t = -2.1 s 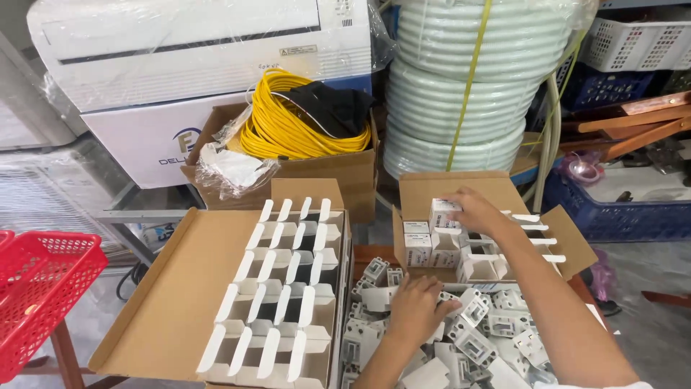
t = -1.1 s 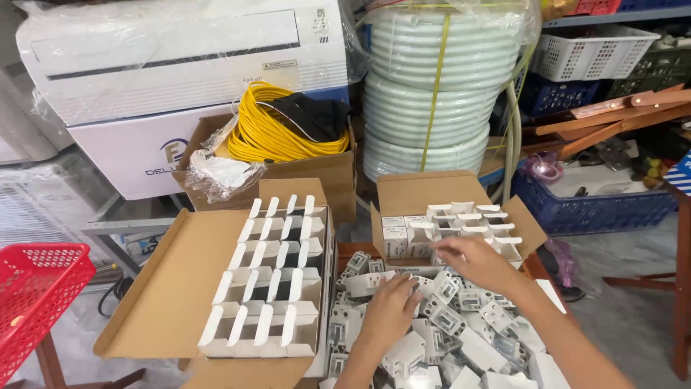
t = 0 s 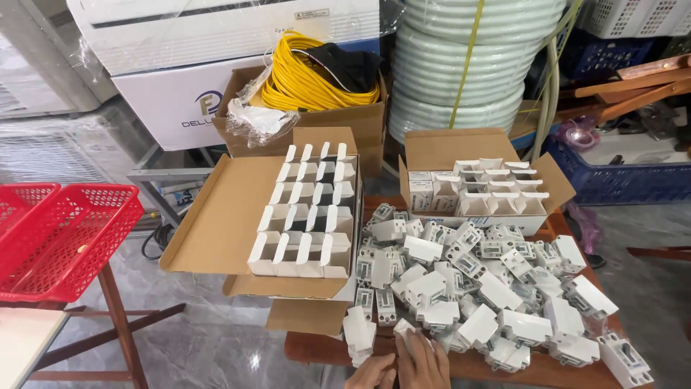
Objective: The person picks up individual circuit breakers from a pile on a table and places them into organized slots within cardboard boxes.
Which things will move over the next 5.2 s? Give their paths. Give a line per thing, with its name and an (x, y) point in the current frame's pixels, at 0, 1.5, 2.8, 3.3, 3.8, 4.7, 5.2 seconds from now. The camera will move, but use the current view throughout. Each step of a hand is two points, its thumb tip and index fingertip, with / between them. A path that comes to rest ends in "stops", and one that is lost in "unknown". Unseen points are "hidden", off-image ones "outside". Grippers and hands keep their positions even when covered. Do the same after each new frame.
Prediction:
white circuit breaker: (406, 333) (423, 308) (419, 312) (419, 316) (412, 313) (437, 332) (427, 321)
left hand: (393, 365)/(397, 356) (416, 325)/(395, 285) (422, 344)/(405, 301) (423, 348)/(404, 302) (417, 346)/(398, 299) (444, 364)/(426, 314) (431, 350)/(414, 305)
right hand: (402, 356)/(398, 335) (444, 309)/(443, 282) (436, 309)/(431, 282) (438, 316)/(429, 286) (428, 327)/(424, 288) (453, 316)/(428, 312) (455, 305)/(442, 294)

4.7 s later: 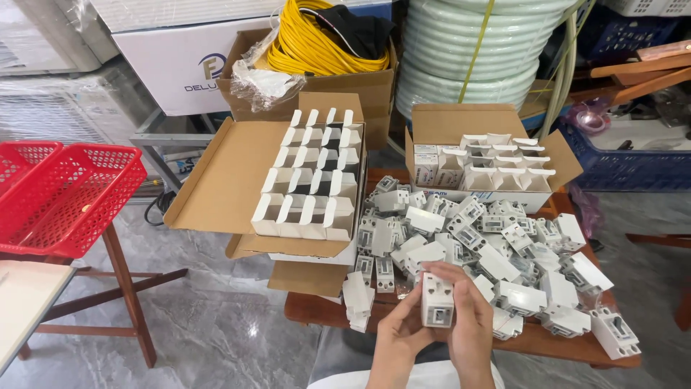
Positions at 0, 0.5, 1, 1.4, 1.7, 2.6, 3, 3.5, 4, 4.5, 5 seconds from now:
white circuit breaker: (437, 299) (427, 289) (426, 285) (419, 282) (420, 286) (426, 285) (429, 283) (426, 286) (415, 285) (410, 284) (405, 276)
left hand: (442, 330)/(427, 283) (430, 315)/(416, 274) (427, 313)/(412, 272) (420, 310)/(407, 271) (423, 312)/(409, 273) (408, 302)/(413, 276) (409, 303)/(415, 276) (408, 301)/(411, 273) (409, 305)/(401, 274) (405, 304)/(399, 273) (396, 299)/(388, 268)
right hand: (454, 283)/(430, 279) (457, 274)/(444, 264) (462, 278)/(457, 287) (524, 281)/(505, 326) (512, 277)/(504, 316) (443, 286)/(438, 258) (447, 281)/(437, 258) (444, 284)/(434, 257) (418, 310)/(413, 278) (414, 310)/(413, 304) (428, 296)/(423, 270)

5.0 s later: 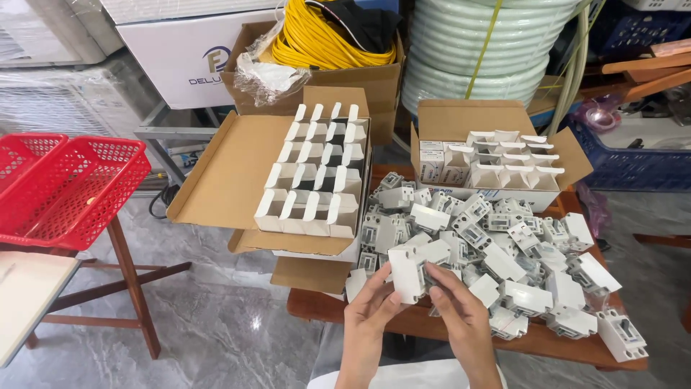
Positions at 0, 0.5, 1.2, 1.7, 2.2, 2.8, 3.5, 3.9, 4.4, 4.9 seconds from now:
white circuit breaker: (409, 272) (415, 275) (422, 271) (426, 269) (433, 269) (433, 255) (443, 265) (435, 270) (432, 268) (429, 265)
left hand: (399, 295)/(392, 264) (405, 297)/(400, 266) (409, 298)/(405, 267) (414, 294)/(414, 270) (424, 297)/(420, 272) (422, 281)/(420, 258) (431, 294)/(432, 270) (422, 291)/(417, 262) stops
right hand: (432, 292)/(426, 267) (442, 287)/(434, 270) (447, 286)/(441, 270) (452, 285)/(445, 270) (457, 283)/(450, 270) (449, 281)/(449, 254) (444, 280)/(445, 256) (448, 284)/(445, 262) stops

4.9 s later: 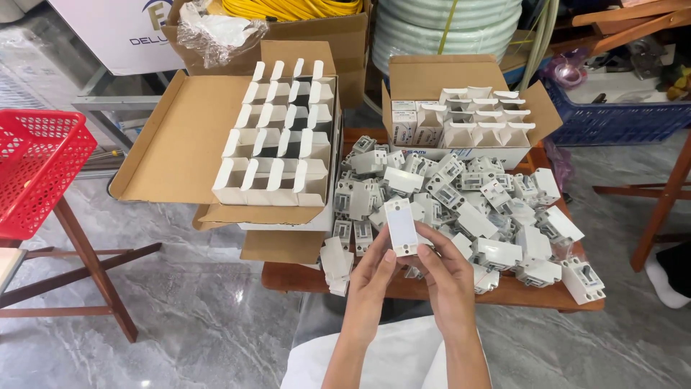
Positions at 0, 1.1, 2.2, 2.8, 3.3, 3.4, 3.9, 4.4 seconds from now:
white circuit breaker: (402, 227) (401, 223) (404, 233) (404, 233) (407, 231) (408, 231) (407, 231) (416, 236)
left hand: (393, 254)/(389, 224) (391, 253)/(382, 219) (402, 259)/(382, 223) (397, 257)/(386, 228) (393, 247)/(389, 223) (395, 247)/(390, 222) (397, 248)/(393, 224) (397, 250)/(404, 231)
right hand: (421, 248)/(415, 225) (415, 257)/(417, 225) (421, 250)/(418, 226) (420, 249)/(419, 233) (421, 248)/(422, 235) (421, 249)/(423, 234) (421, 249)/(420, 224) (430, 246)/(432, 216)

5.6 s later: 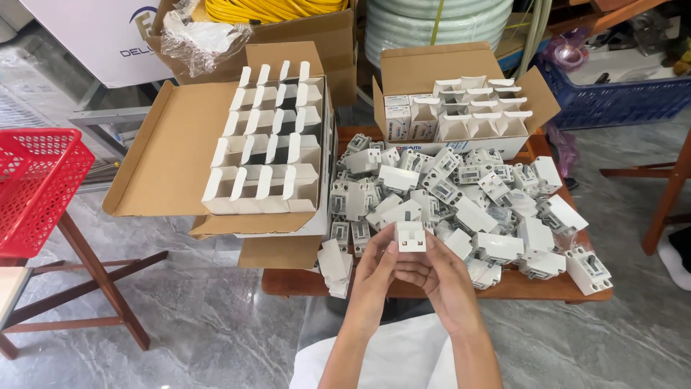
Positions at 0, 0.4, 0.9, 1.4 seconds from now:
left hand: (393, 246)/(398, 226) (395, 244)/(396, 222) (408, 258)/(389, 219) (405, 263)/(393, 225)
right hand: (427, 242)/(411, 228) (426, 239)/(412, 220) (420, 248)/(418, 215) (416, 261)/(416, 224)

